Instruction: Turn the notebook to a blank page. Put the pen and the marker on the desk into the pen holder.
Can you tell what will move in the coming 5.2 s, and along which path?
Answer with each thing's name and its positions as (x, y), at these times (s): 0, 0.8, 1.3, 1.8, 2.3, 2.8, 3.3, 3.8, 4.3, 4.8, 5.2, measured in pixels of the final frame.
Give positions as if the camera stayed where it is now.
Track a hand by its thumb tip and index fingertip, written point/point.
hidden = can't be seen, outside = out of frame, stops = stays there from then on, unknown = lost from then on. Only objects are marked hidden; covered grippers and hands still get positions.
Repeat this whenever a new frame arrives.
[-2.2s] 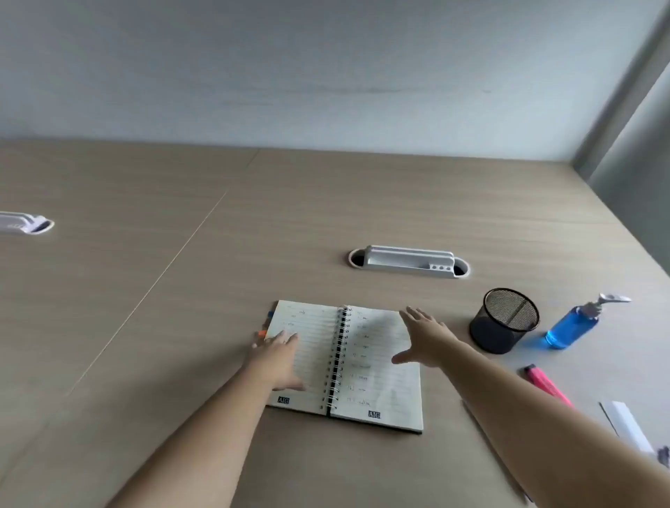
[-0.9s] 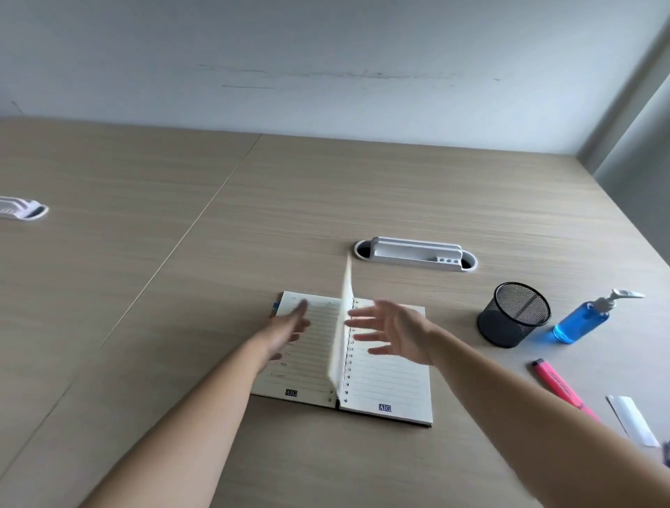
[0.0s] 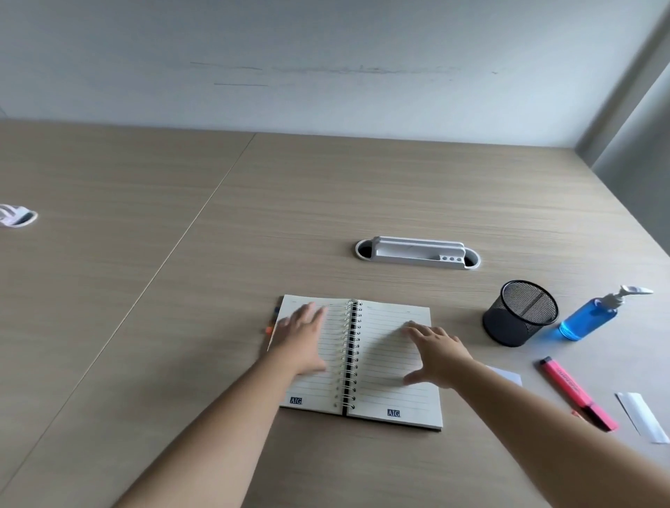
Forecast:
spiral notebook: (352, 358) (350, 358) (371, 316) (375, 301) stops
tan pen with blue cap: (518, 443) (518, 443) (518, 443) (518, 443) (518, 443) (521, 449) (569, 312) (516, 299) stops
white marker with red cap: hidden (555, 439) (555, 439) (555, 439) (555, 439) (549, 436) (620, 282) (534, 302) (527, 298) stops
pink highlighter: (578, 393) (578, 393) (578, 393) (578, 393) (578, 393) (578, 393) (578, 393) (578, 393) (578, 393) (585, 399) (575, 379)
orange and white marker: hidden (615, 456) (615, 456) (615, 456) (615, 456) (615, 456) (615, 456) (615, 456) (615, 456) (607, 450) outside
left hand: (327, 365)/(324, 302) (325, 399)/(321, 346) (342, 355)/(338, 316) (346, 339)/(339, 304) (488, 400)/(494, 375) (487, 415)/(492, 409) (571, 293)/(567, 291) (519, 280)/(513, 286) (612, 344)/(614, 343) (556, 385)/(555, 367) (561, 401)/(556, 394)
right hand: (401, 381)/(401, 325) (388, 405)/(386, 363) (424, 365)/(422, 324) (431, 344)/(427, 317) (584, 416)/(577, 413) (572, 443)/(560, 434) (606, 281)/(604, 284) (539, 299)/(534, 290) (633, 390)/(626, 389) (628, 457)/(629, 458) outside

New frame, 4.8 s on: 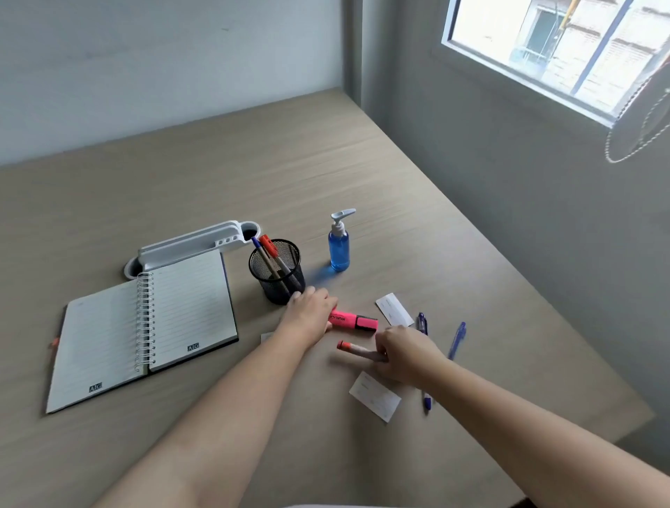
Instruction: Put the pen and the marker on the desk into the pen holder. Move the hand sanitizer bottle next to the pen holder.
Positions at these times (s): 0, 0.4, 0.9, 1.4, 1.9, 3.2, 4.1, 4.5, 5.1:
pink highlighter: (350, 320) (318, 314) (236, 238) (260, 254) hidden (232, 227) stops
orange and white marker: (372, 354) (381, 305) (288, 233) (285, 254) hidden (250, 225) stops
dark blue grip pen: (424, 361) (424, 361) (424, 361) (424, 361) (424, 361) (341, 244) (254, 254) (222, 225) (222, 225)
translucent blue pen: (454, 347) (454, 347) (454, 347) (454, 347) (454, 347) (394, 249) (288, 251) (257, 222) (257, 222)
black mesh pen holder: (277, 271) (277, 271) (277, 271) (277, 271) (277, 271) (277, 271) (277, 271) (277, 271) (262, 261)
left hand: (329, 319)/(329, 302) (316, 338)/(313, 333) (253, 247)/(246, 234) (256, 250)/(249, 250) (253, 239)/(249, 227) (348, 227)/(341, 243) (243, 252)/(225, 242) (261, 285)/(243, 271) (240, 260)/(239, 251)
right hand: (376, 355)/(383, 353) (384, 304)/(393, 303) (280, 242)/(289, 224) (274, 242)/(270, 236) (305, 222)/(302, 218) (397, 235)/(411, 247) (285, 252)/(296, 253) (316, 279)/(319, 276) (277, 247)/(272, 248)

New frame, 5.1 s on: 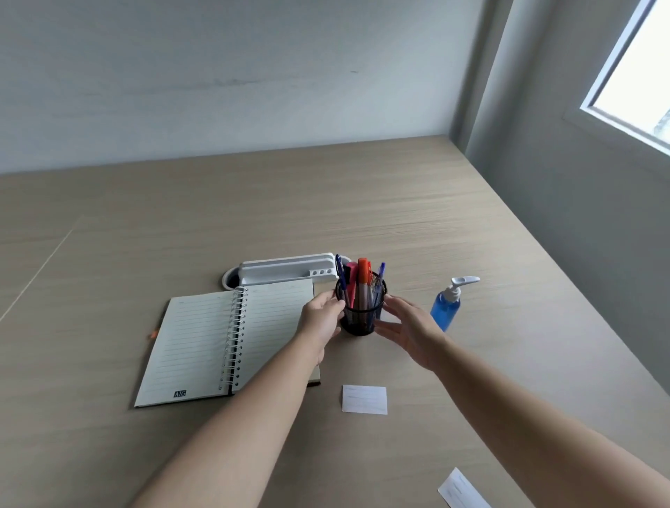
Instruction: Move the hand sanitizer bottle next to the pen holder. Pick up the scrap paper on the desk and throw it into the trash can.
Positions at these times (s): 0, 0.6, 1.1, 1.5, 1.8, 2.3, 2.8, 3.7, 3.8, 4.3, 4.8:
black mesh pen holder: (360, 306) (344, 283) stops
blue hand sanitizer pump bottle: (446, 309) (446, 309) (446, 309) (441, 310) (411, 283) (407, 279) stops
white paper slip: (364, 399) (364, 399) (364, 399) (364, 399) (364, 399) (364, 399) (364, 399) (376, 413) (377, 415) (376, 420) (437, 432)
white paper slip: (463, 491) (463, 491) (463, 491) (463, 491) (463, 491) (463, 491) (463, 491) (467, 485) (466, 481) (469, 473) (458, 440)
left hand: (340, 302)/(339, 290) (330, 293)/(330, 285) (428, 306)/(428, 299) (456, 284)/(457, 285) (421, 259)/(427, 256) (418, 271)/(413, 245) (372, 417)/(364, 369) (393, 433)/(375, 397) (394, 437)/(390, 388) (373, 452)/(366, 402) (463, 463)/(458, 447)
right hand: (383, 298)/(376, 297) (370, 278)/(362, 279) (463, 330)/(458, 316) (435, 318)/(436, 299) (408, 288)/(410, 273) (417, 305)/(422, 273) outside/(439, 461) (474, 490)/(479, 472) (472, 487)/(482, 475) (476, 481)/(485, 467) (459, 452)/(462, 457)

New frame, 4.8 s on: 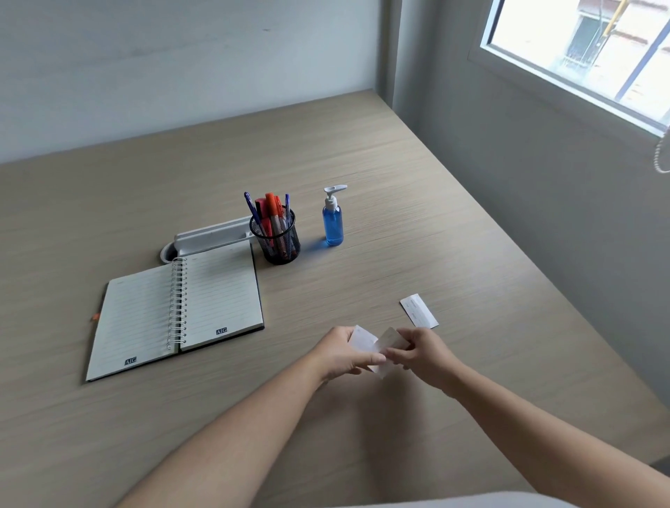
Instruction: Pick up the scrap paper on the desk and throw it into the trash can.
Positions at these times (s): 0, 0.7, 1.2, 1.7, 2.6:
white paper slip: (363, 341) (340, 353) (356, 361) outside outside
white paper slip: (388, 349) (355, 354) (370, 358) (553, 505) outside
white paper slip: (419, 312) (418, 313) (446, 363) outside outside
left hand: (383, 359)/(379, 348) (357, 369)/(352, 359) (366, 380)/(365, 372) outside outside
right hand: (382, 353)/(386, 357) (425, 337)/(411, 295) (442, 361)/(444, 365) outside outside

